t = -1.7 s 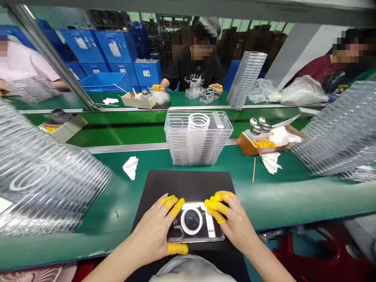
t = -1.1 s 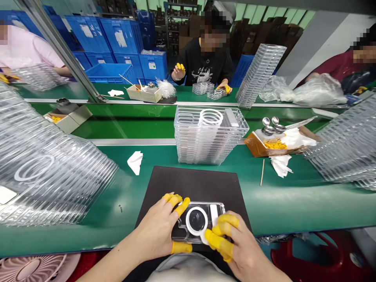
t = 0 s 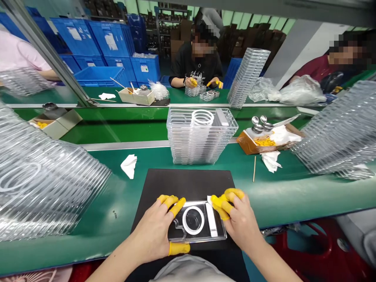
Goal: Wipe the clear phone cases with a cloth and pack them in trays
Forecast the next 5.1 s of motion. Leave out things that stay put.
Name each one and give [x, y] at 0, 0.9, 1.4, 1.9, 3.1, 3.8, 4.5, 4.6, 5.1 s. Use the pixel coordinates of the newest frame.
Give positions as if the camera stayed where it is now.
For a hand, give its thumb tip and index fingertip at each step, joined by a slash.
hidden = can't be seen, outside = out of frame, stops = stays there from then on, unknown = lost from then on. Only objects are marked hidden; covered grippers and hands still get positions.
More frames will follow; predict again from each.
small white wiping cloth: [210, 200] [211, 230] [231, 188] [254, 186] [209, 232] [208, 201] [226, 232] [228, 239] [222, 254]
clear phone case with white ring: [201, 118] [201, 118] [201, 118] [201, 118] [197, 221] stops
right hand: [223, 206]/[216, 205] [230, 233]/[216, 228] [233, 188]/[230, 188] [265, 188]/[254, 182] [226, 231]/[212, 230] [223, 207]/[216, 208] [240, 242]/[232, 234] [243, 245]/[233, 238] [235, 256]/[225, 254]

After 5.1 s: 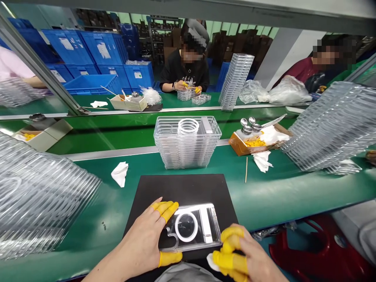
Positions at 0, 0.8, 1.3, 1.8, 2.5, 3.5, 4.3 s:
small white wiping cloth: [212, 261] [250, 194] [232, 199] [211, 223] [203, 236] [254, 195] [226, 205]
clear phone case with white ring: [187, 126] [187, 126] [190, 228] [189, 227] [189, 228] [183, 232] hidden
clear phone case with white ring: hidden hidden [188, 130] [188, 130] [188, 130] [189, 129] [187, 231]
left hand: [180, 253]/[181, 208] [188, 132]/[182, 110] [181, 259]/[179, 210] [181, 259]/[180, 208] [181, 261]/[178, 209] [190, 148]/[182, 118] [176, 264]/[178, 211]
right hand: [225, 262]/[216, 260] [260, 197]/[251, 191] [237, 201]/[240, 191] [218, 222]/[208, 225] [211, 233]/[200, 232] [262, 196]/[253, 190] [229, 206]/[229, 197]

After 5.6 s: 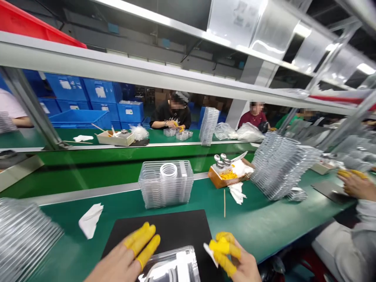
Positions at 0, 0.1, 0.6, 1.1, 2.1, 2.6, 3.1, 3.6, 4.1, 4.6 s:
small white wiping cloth: [210, 253] [214, 236] [213, 236] [209, 238] [178, 251] [207, 242] [228, 234] stops
clear phone case with white ring: [166, 270] [168, 279] [168, 279] hidden hidden hidden hidden hidden hidden hidden
clear phone case with white ring: [166, 171] [166, 171] [167, 169] outside outside outside [165, 244] [164, 247] [167, 233] [163, 281]
left hand: outside/[161, 249] [159, 251]/[164, 199] [167, 187]/[161, 156] outside/[150, 269] outside outside/[148, 281] outside/[161, 250] [161, 264]/[171, 227] [166, 227]/[161, 227] outside/[161, 271]
right hand: [214, 258]/[212, 254] [219, 238]/[216, 235] [217, 237]/[215, 233] [214, 241]/[214, 231] [195, 261]/[182, 261] outside [231, 236]/[226, 230] stops

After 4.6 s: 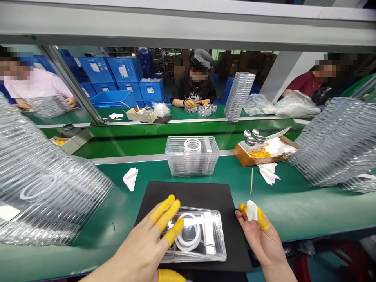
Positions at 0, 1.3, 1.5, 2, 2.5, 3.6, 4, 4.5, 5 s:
small white wiping cloth: [251, 211] [248, 211] [247, 211] [230, 208] [205, 216] [242, 191] [249, 138] [237, 184] [207, 215]
clear phone case with white ring: [192, 145] [192, 145] [192, 144] [189, 233] [189, 231] [189, 231] [184, 226] hidden hidden
clear phone case with white ring: hidden hidden hidden [192, 147] [192, 147] [192, 147] [192, 147] [190, 231] [188, 231]
left hand: outside/[187, 225] [195, 174]/[191, 137] [191, 159]/[189, 131] outside/[182, 220] [178, 276]/[177, 227] [176, 267]/[187, 218] [191, 164]/[190, 135] [177, 267]/[186, 210] [174, 271]/[185, 222]
right hand: [261, 211]/[252, 205] [249, 216]/[248, 206] [250, 217]/[250, 207] [234, 211]/[235, 200] [216, 224]/[205, 225] [252, 188]/[242, 187] [253, 132]/[257, 133] [244, 182]/[242, 179] [218, 222]/[212, 226]

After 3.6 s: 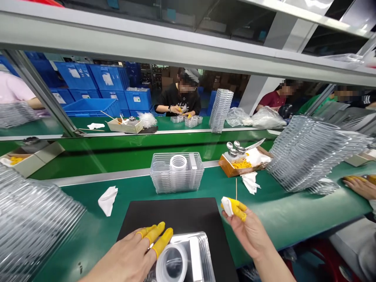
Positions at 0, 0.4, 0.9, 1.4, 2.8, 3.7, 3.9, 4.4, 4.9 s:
small white wiping cloth: [227, 206] [231, 150] [223, 199] [195, 238] [190, 157] [219, 188] [217, 187] [216, 190] [214, 186]
clear phone case with white ring: [173, 261] [168, 255] hidden hidden hidden hidden hidden hidden hidden
clear phone case with white ring: [177, 162] [177, 162] [174, 263] [173, 261] [165, 264] hidden hidden hidden hidden
clear phone case with white ring: hidden hidden [177, 164] [177, 164] [171, 139] [166, 262] [166, 262] hidden hidden
clear phone case with white ring: hidden hidden hidden hidden [176, 167] [181, 162] [182, 227] [174, 266] [165, 263]
left hand: outside/[171, 245] [176, 181]/[176, 149] outside/[170, 236] outside/[169, 250] [175, 151]/[172, 147] [180, 187]/[181, 150] [170, 276]/[185, 196] outside/[171, 250] [175, 231]/[174, 177]
right hand: [235, 203]/[227, 201] [235, 144]/[237, 145] [229, 198]/[226, 193] [204, 247]/[197, 252] [195, 153]/[193, 154] [224, 189]/[221, 187] [222, 188]/[220, 187] [223, 191]/[220, 187] [220, 186]/[218, 185]

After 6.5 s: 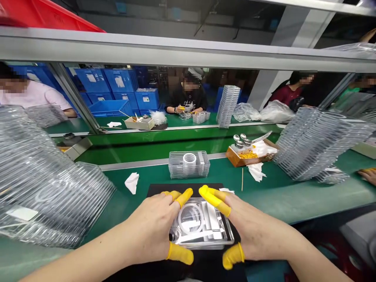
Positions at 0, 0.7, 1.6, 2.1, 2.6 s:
stack of clear phone cases: [195, 222] [188, 224] [195, 222] stops
left hand: [193, 267]/[192, 205] [133, 273]/[137, 200] [165, 270]/[154, 196] [165, 273]/[151, 201] [136, 246]/[155, 205]
right hand: [226, 263]/[202, 194] outside/[213, 198] [219, 254]/[219, 193] [233, 234]/[221, 191] [224, 207]/[218, 186]

